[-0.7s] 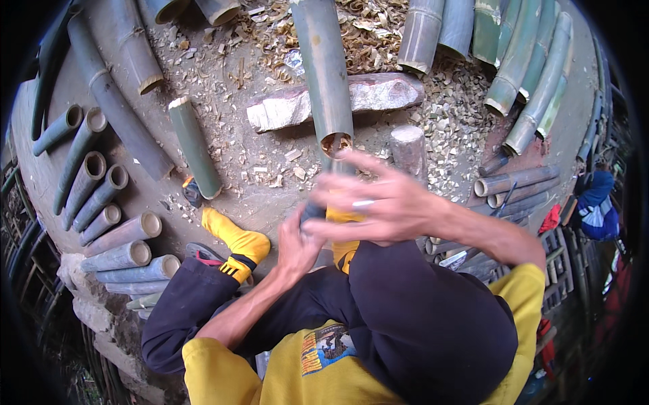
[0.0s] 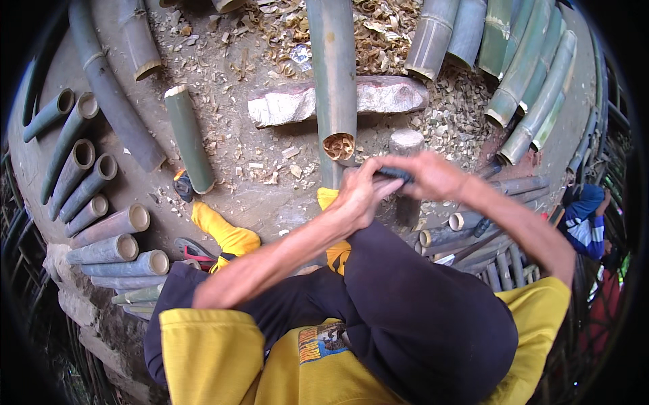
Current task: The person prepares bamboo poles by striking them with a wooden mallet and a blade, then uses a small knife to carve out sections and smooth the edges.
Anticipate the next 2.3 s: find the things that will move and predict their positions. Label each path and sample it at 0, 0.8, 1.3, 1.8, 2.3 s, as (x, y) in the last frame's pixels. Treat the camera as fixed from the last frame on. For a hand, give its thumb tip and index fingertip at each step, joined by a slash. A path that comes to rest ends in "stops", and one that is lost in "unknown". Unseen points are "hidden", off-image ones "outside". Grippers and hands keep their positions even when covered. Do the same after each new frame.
short green bamboo tube: (190, 140) (221, 144) (334, 168) (377, 232) (349, 196)
curved knife with dark wrapped handle: (383, 171) (472, 171) stops
left hand: (381, 159)/(391, 164) (249, 145)/(240, 131) (355, 127)/(341, 98) (424, 161)/(403, 93) (372, 136)/(363, 89)
right hand: (406, 189)/(375, 160) (402, 159)/(419, 130) (334, 203)/(346, 156) (359, 231)/(340, 185) (351, 208)/(360, 158)

